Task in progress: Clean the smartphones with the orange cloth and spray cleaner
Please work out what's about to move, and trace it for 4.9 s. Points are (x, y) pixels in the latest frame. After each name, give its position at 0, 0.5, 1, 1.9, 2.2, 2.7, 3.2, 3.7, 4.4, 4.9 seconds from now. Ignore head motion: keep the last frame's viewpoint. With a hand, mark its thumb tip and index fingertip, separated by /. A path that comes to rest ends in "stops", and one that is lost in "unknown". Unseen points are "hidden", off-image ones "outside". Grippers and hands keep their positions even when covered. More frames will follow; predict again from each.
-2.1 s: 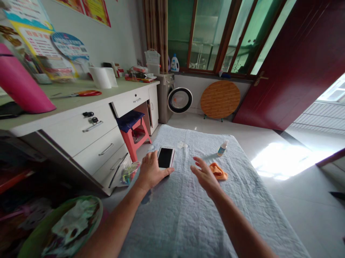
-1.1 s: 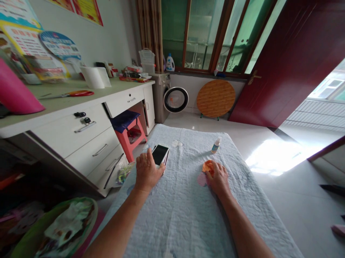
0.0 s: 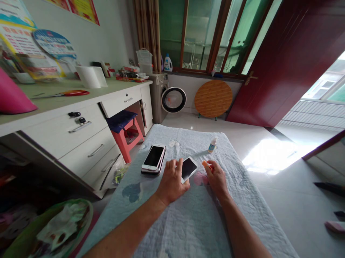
white smartphone with black screen: (187, 170) (192, 175) (194, 179) (193, 181) (195, 178) (196, 178) (193, 181) (193, 181) (195, 173) (196, 178)
orange cloth: (206, 166) (203, 167) (200, 165) (191, 164) (197, 165) (199, 165) (191, 165) (192, 166) (190, 186) (201, 174)
left hand: (186, 179)/(184, 159) (195, 184)/(188, 168) (191, 195)/(192, 173) (196, 195)/(195, 178) (195, 195)/(193, 178) (195, 195)/(193, 177) (196, 195)/(195, 178) (196, 194)/(195, 178) (196, 193)/(191, 173) (197, 194)/(194, 177)
right hand: (206, 165)/(205, 164) (203, 166)/(202, 165) (201, 165)/(198, 165) (192, 168)/(186, 167) (201, 168)/(195, 166) (203, 169)/(197, 169) (193, 170)/(186, 169) (192, 168)/(189, 165) (195, 187)/(191, 193) (201, 174)/(198, 178)

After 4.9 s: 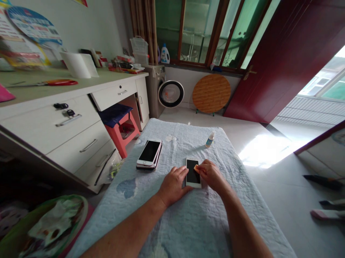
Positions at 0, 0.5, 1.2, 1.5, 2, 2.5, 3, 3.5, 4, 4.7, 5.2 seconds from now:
orange cloth: (198, 169) (191, 164) (195, 161) (188, 161) (191, 160) (197, 160) (189, 167) (190, 183) (191, 163) (189, 162) (186, 159)
right hand: (198, 169)/(195, 173) (194, 165)/(189, 167) (196, 161)/(192, 162) (190, 161)/(185, 162) (193, 162)/(187, 162) (199, 161)/(195, 164) (192, 170)/(187, 173) (192, 182)/(188, 188) (192, 164)/(188, 165) (193, 162)/(188, 161) (188, 159)/(184, 161)

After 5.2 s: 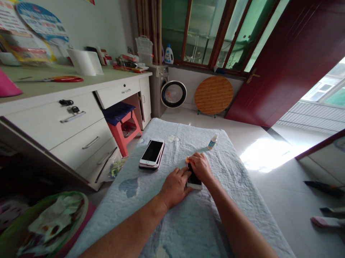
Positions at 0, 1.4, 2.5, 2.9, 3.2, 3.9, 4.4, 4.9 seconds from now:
orange cloth: (188, 161) (196, 185) (199, 162) (197, 162) (193, 173) (197, 175) (198, 162) (200, 173)
right hand: (191, 160)/(187, 162) (198, 186)/(193, 189) (200, 162)/(198, 163) (199, 164)/(195, 165) (196, 175)/(192, 178) (200, 176)/(195, 176) (199, 162)/(196, 164) (200, 173)/(201, 176)

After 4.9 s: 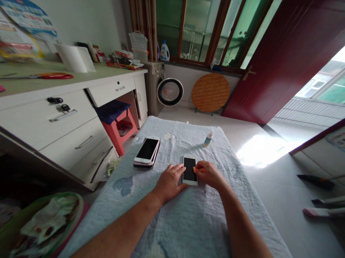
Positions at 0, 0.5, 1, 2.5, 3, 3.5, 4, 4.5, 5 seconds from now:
orange cloth: (195, 170) (195, 179) (195, 159) (191, 155) (184, 153) (194, 153) (185, 154) (195, 154) (196, 164)
right hand: (196, 170)/(196, 173) (197, 179)/(197, 181) (195, 159)/(193, 160) (192, 153)/(191, 156) (183, 153)/(183, 155) (193, 154)/(193, 156) (186, 153)/(186, 155) (195, 154)/(196, 157) (197, 165)/(197, 170)

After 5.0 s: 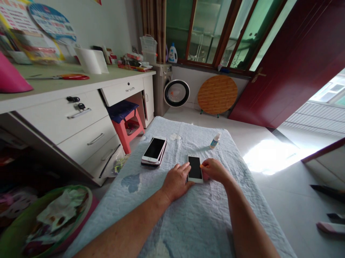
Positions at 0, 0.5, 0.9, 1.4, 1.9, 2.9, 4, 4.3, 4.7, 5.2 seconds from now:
orange cloth: (202, 166) (204, 180) (203, 156) (200, 156) (202, 166) (199, 178) (186, 157) (186, 155) (186, 153) hidden
right hand: (203, 167)/(202, 172) (207, 182)/(208, 186) (204, 156)/(204, 155) (201, 158)/(200, 159) (204, 168)/(202, 171) (203, 179)/(199, 180) (188, 158)/(186, 160) (187, 168)/(186, 168) (188, 155)/(186, 157) (188, 165)/(185, 167)

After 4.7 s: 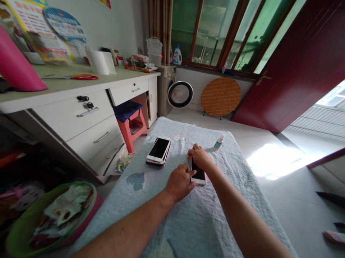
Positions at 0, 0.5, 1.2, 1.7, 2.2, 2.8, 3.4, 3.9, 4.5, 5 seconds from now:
orange cloth: (190, 154) hidden hidden hidden (194, 179) (194, 176) (201, 185) (200, 184) (197, 184) (194, 183)
left hand: (198, 184)/(196, 172) (197, 184)/(196, 171) (194, 182)/(193, 167) (196, 185)/(194, 169) (196, 184)/(195, 168) (194, 184)/(195, 167) (190, 175)/(194, 167) (192, 177)/(195, 168) stops
right hand: (192, 156)/(189, 158) (192, 166)/(189, 168) (192, 180)/(189, 182) (192, 177)/(189, 179) (197, 179)/(191, 181) (195, 174)/(191, 177) (205, 184)/(201, 186) (203, 184)/(201, 185) (199, 182)/(196, 184) (197, 182)/(195, 183)

